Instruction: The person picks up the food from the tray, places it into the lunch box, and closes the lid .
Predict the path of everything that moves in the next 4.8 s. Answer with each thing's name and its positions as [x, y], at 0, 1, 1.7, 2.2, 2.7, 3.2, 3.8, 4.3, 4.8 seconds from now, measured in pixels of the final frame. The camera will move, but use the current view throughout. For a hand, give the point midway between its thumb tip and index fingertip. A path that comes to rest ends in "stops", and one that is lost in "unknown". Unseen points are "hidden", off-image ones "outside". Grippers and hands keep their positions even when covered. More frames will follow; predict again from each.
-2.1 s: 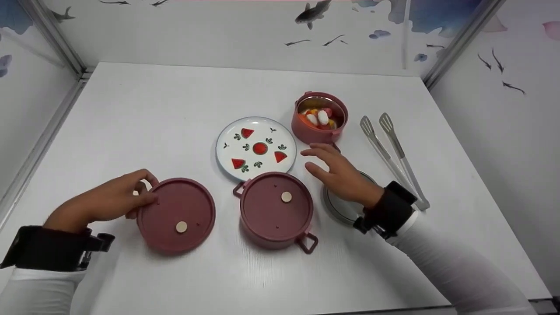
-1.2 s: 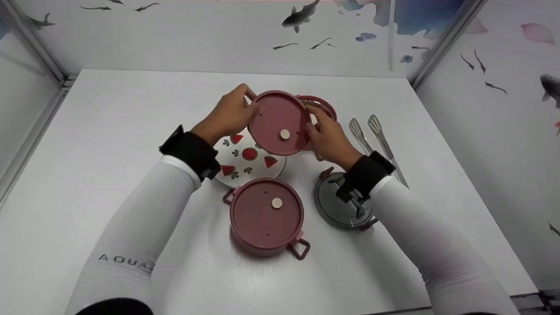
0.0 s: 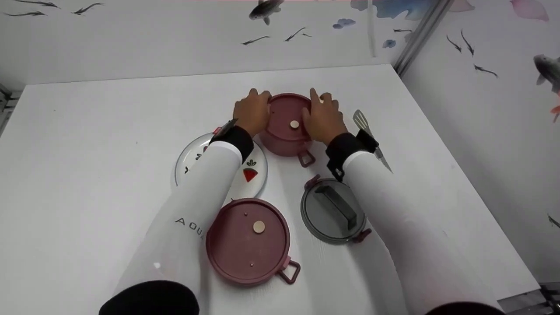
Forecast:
pink inner lid with white valve: [288, 116] [288, 118] [287, 122] [288, 112] [275, 146] [262, 207] [251, 226] [250, 223] [248, 217]
pink lunch box tier with food: [285, 145] [285, 145] [276, 150] [278, 151] [259, 216] [236, 305] outside [234, 303] [239, 290]
pink lidded lunch box base tier: [248, 242] [248, 242] [248, 242] [248, 242] [248, 242] [248, 242] [248, 242] [250, 280] [251, 276]
left hand: [276, 102] [279, 106] [272, 107] [268, 98] [251, 128] [235, 185] [223, 203] [213, 221] [203, 227]
right hand: [312, 102] [311, 104] [313, 142] [318, 132] [313, 169] [303, 233] [292, 251] [289, 223] [293, 203]

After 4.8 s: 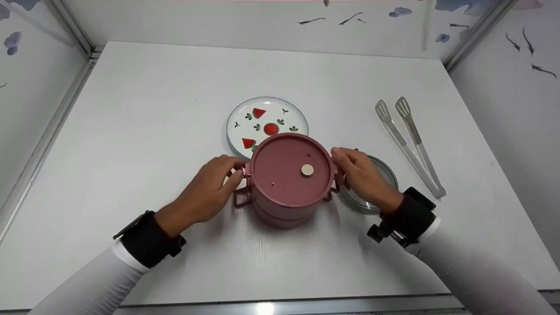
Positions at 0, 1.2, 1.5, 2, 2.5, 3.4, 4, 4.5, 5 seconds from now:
transparent gray lid with handle: [372, 181] [372, 181] [372, 181] [372, 181] [372, 181] [365, 174] [319, 154] [288, 169] [288, 170]
left hand: [253, 170] [271, 145] [270, 146] [268, 149] stops
right hand: [333, 164] [321, 148] [319, 149] [319, 150] [320, 150] [371, 170] [323, 139] [284, 157] [283, 159]

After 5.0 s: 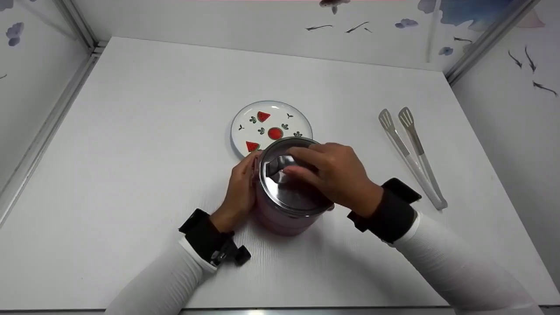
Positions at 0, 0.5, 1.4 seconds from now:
left hand: [269, 156] [271, 146] [261, 167]
right hand: [290, 165] [305, 156] [337, 167]

